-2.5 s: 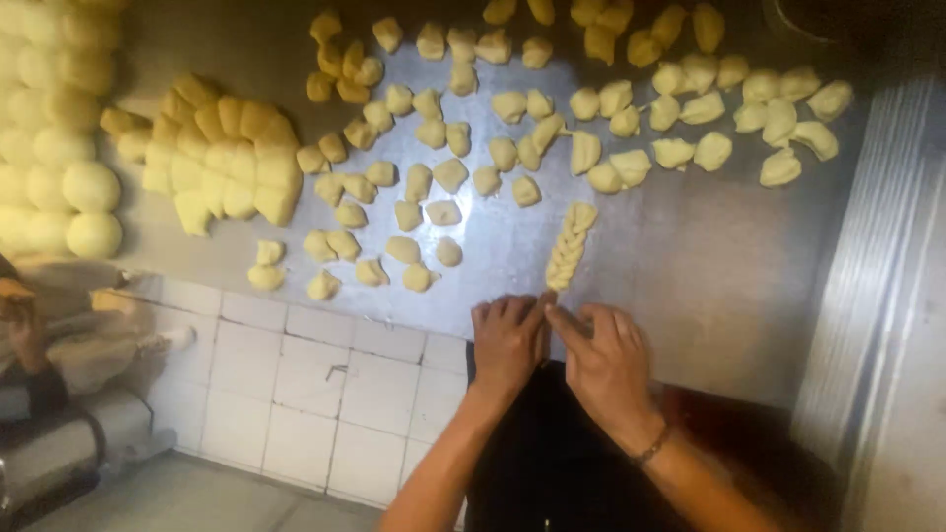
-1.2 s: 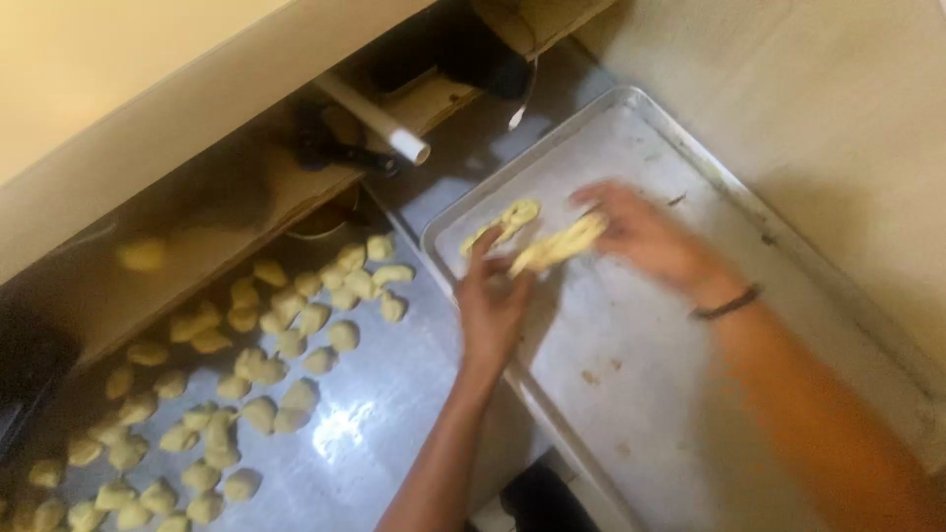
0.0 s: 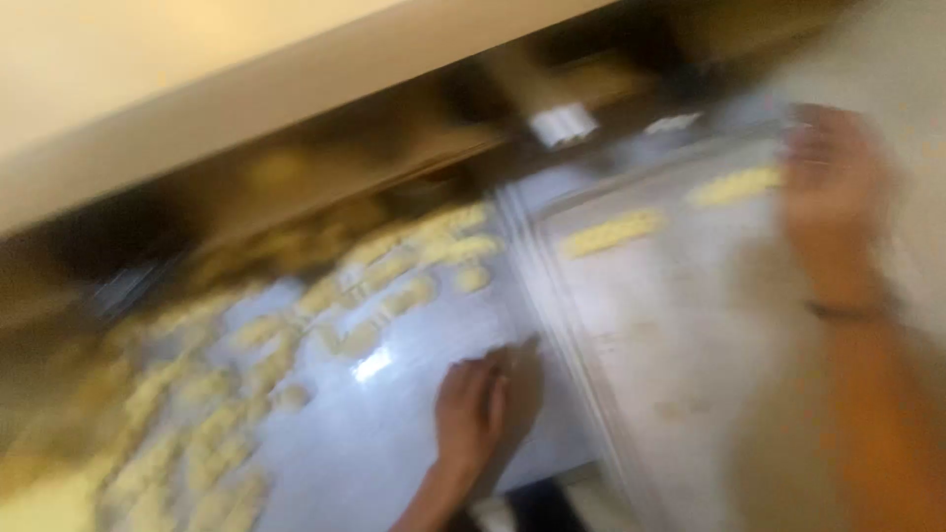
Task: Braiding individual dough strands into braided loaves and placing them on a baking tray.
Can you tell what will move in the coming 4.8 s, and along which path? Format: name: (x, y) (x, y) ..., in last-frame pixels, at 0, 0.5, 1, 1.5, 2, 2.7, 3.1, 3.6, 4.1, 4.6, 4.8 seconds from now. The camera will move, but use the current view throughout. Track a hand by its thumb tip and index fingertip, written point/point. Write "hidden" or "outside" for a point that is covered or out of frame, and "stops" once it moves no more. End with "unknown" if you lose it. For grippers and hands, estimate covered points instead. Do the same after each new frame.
dough piece rolled into a strand: hidden (313, 346) (314, 502) (316, 478) (319, 454) (341, 453) (351, 446) (232, 474) (228, 506) stops
dough piece rolled into a strand: (180, 493) (180, 493) (180, 493) (180, 493) (180, 493) (180, 493) (180, 493) (180, 493) (170, 531) (331, 475) (326, 510)
left hand: (500, 383)/(498, 359) outside/(352, 500) outside (224, 504)/(208, 468) (276, 492)/(273, 466) (332, 432)/(309, 388) (306, 444)/(307, 417) outside outside outside outside
right hand: (799, 153)/(806, 127) (310, 373)/(299, 349) (300, 531)/(319, 472) (235, 412)/(228, 364) (373, 454)/(354, 438) (346, 449)/(342, 395) (375, 423)/(368, 384) (284, 424)/(272, 419) (218, 506)/(223, 468) (357, 432)/(377, 374) outside/(345, 465)

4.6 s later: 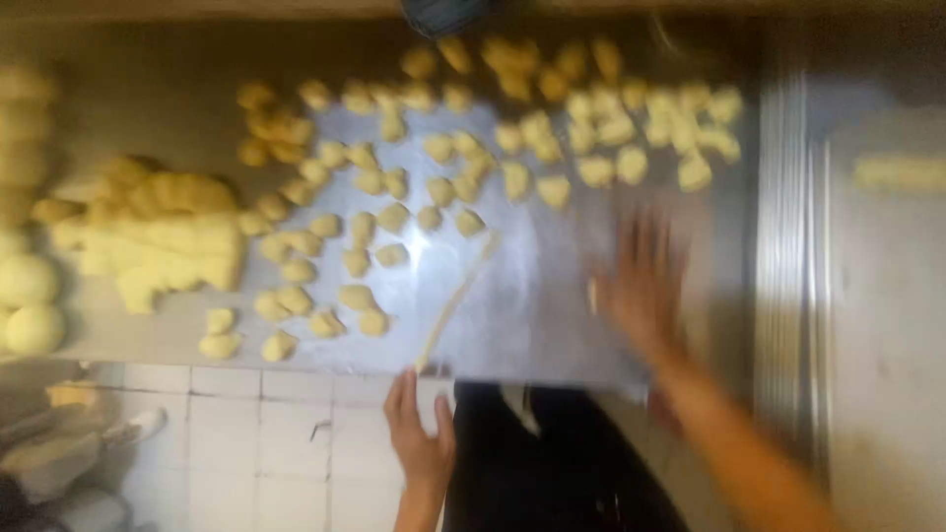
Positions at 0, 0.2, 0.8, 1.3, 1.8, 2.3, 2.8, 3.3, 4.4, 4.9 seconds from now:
dough piece rolled into a strand: (596, 296) (611, 326) (630, 310) (648, 343) (620, 296) (515, 290) (538, 293) stops
dough piece rolled into a strand: (469, 223) (469, 223) (469, 223) (469, 223) (469, 223) (469, 223) (486, 220) (623, 271) (657, 329) (646, 339)
left hand: (439, 397)/(409, 373) (447, 377)/(420, 352) (546, 310)/(555, 293) (622, 369)/(618, 314) (547, 320)/(548, 281) (561, 382)/(560, 350) (553, 392)/(544, 360) (505, 365)/(491, 336) (654, 321)/(655, 276) (635, 348)/(642, 303)
right hand: (585, 263)/(626, 213) (543, 345)/(583, 290) (688, 327)/(677, 315) (625, 364)/(641, 307) (668, 266)/(668, 254) (512, 243)/(487, 224) (497, 223)/(495, 164) (611, 260)/(664, 219) (677, 319)/(680, 278) (629, 361)/(657, 312)

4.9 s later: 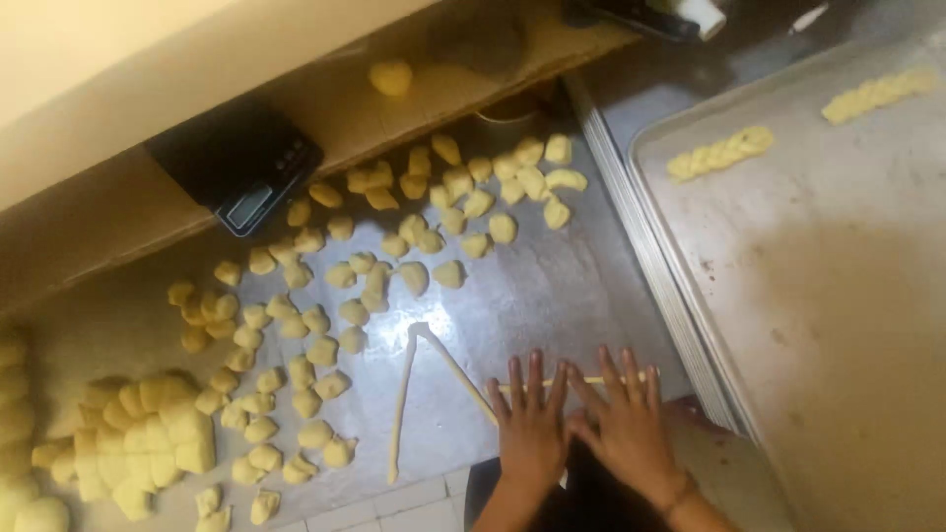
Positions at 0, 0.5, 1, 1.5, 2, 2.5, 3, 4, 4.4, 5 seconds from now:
dough piece rolled into a strand: (402, 402) (402, 402) (402, 402) (370, 401) hidden hidden hidden hidden hidden hidden
dough piece rolled into a strand: (576, 381) (561, 324) (414, 388) (393, 399) hidden hidden hidden hidden hidden hidden
braided dough loaf: hidden hidden hidden hidden (314, 371) (348, 354) (365, 358) (356, 357) (369, 360) (373, 364)
left hand: (573, 392)/(559, 348) (498, 351)/(496, 320) (453, 468)/(434, 449) (353, 499)/(334, 477) (246, 406)/(235, 385) (308, 385)/(307, 374) (373, 415)/(363, 387) (328, 386)/(326, 376) (386, 431)/(378, 405) (379, 423)/(378, 411)
right hand: (567, 407)/(572, 353) (621, 314)/(618, 305) (397, 347)/(374, 332) (432, 379)/(442, 362) (329, 436)/(365, 390) (375, 333)/(385, 321) (445, 361)/(451, 350) (340, 415)/(338, 390) (391, 394)/(394, 382) (383, 401)/(387, 391)

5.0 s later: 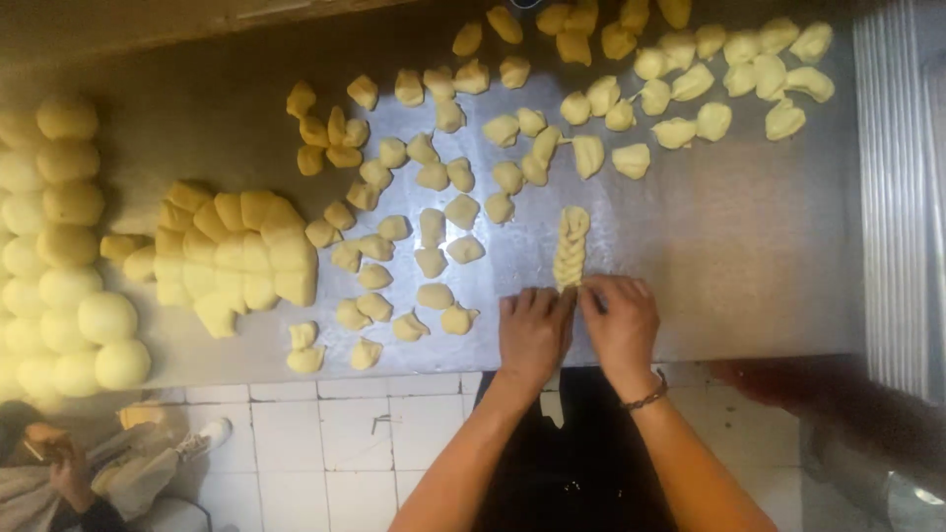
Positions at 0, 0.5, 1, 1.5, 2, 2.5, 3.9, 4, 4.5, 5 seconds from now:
braided dough loaf: (571, 248) (593, 236) (601, 254) (608, 258) (875, 218) outside outside hidden hidden hidden
dough piece rolled into a strand: (785, 120) (785, 120) (785, 120) (785, 120) (785, 120) (785, 120) (785, 120) (785, 120) (813, 223) (690, 318)
left hand: (568, 311)/(567, 299) (583, 284)/(578, 280) (609, 294)/(600, 296) (601, 297)/(575, 285) (792, 243)/(781, 187) outside (634, 339)/(622, 317) (684, 342)/(680, 324) (609, 382)/(599, 357) (521, 366)/(512, 343)
right hand: (584, 289)/(590, 280) (633, 301)/(615, 286) (694, 261)/(684, 237) (619, 226)/(598, 223) outside/(939, 164) outside outside outside (845, 252)/(882, 201) (643, 347)/(694, 289)

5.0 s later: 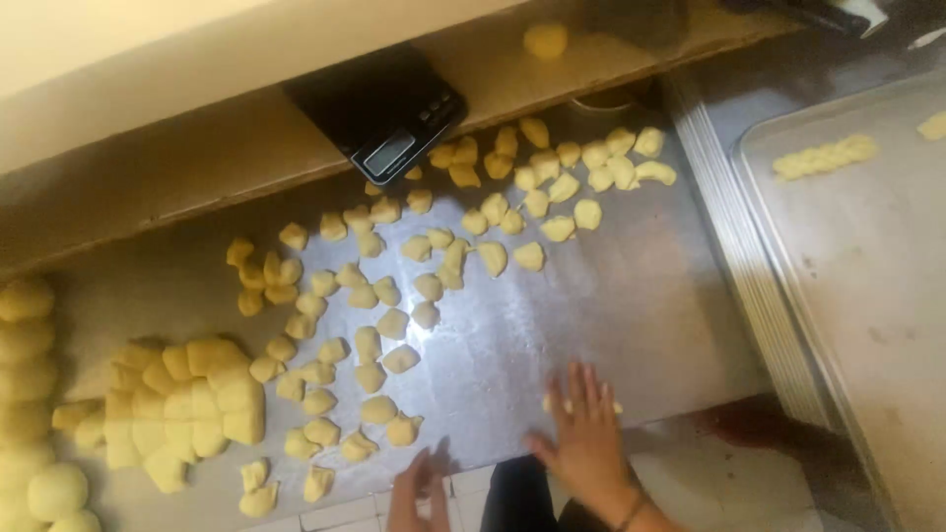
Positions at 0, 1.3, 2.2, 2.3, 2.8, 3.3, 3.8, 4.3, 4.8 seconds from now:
dough piece rolled into a strand: (581, 406) (592, 336) (447, 388) stops
dough piece rolled into a strand: (402, 430) (402, 430) (402, 437) (429, 421) (562, 340) (574, 328) (599, 370) (596, 329) (523, 353)
left hand: (436, 477)/(423, 454) (557, 332)/(545, 309) (417, 517)/(387, 503) (413, 513)/(384, 499) (439, 486)/(407, 469) (549, 350)/(538, 302) (570, 343)/(548, 314) (568, 303)/(548, 276) (556, 417)/(529, 389)
right hand: (527, 438)/(555, 376) (610, 312)/(600, 282) (409, 442)/(388, 424) (406, 454)/(388, 443) (574, 488)/(573, 428) (563, 277)/(574, 228) (591, 339)/(587, 317) (590, 298)/(578, 266) (527, 309)/(509, 306)

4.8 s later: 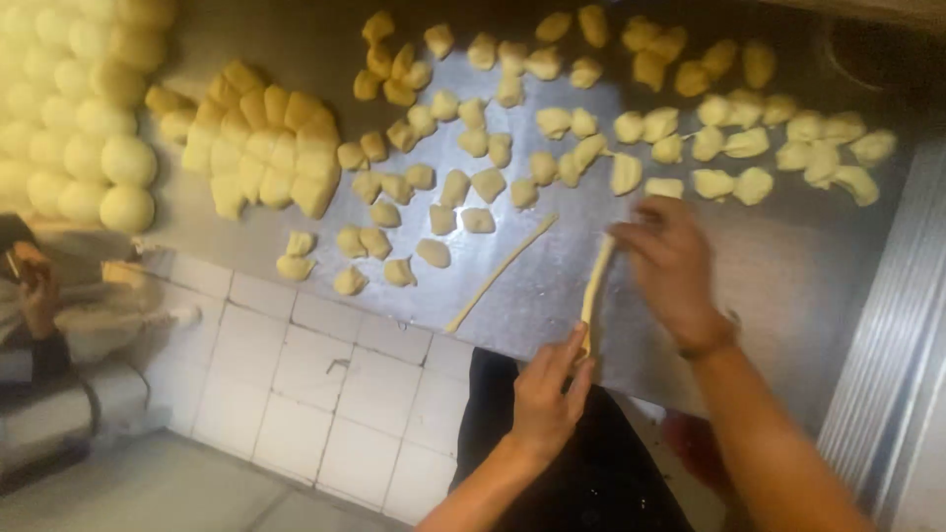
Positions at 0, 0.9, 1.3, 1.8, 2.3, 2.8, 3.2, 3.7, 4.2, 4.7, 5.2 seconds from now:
dough piece rolled into a strand: (500, 272) (500, 272) (500, 272) (500, 272) (500, 272) (500, 272) (500, 272) (500, 272) (451, 244) hidden hidden
dough piece rolled into a strand: (596, 284) (562, 273) (562, 273) (562, 273) (562, 273) (562, 273) (562, 273) (562, 273) (512, 266) hidden hidden
dough piece rolled into a strand: (477, 220) (581, 263) (698, 256) (697, 328) (698, 313) (705, 334) (621, 300) (512, 258) (482, 265) hidden hidden
left hand: (587, 362)/(581, 324) (522, 371)/(521, 344) (615, 325)/(621, 294) (649, 322)/(666, 300) (718, 301)/(739, 255) (673, 317)/(697, 279) (599, 353)/(601, 315) (497, 362)/(503, 329) (398, 293)/(391, 280) (430, 223)/(426, 204) (427, 186)/(430, 172)
right hand: (629, 240)/(614, 226) (588, 270)/(597, 232) (730, 201)/(801, 165) (749, 365)/(765, 344) (706, 300)/(751, 258) (756, 348)/(789, 306) (669, 278)/(668, 263) (541, 214)/(527, 186) (514, 336)/(529, 329) (498, 306)/(510, 306) (441, 237)/(470, 219)

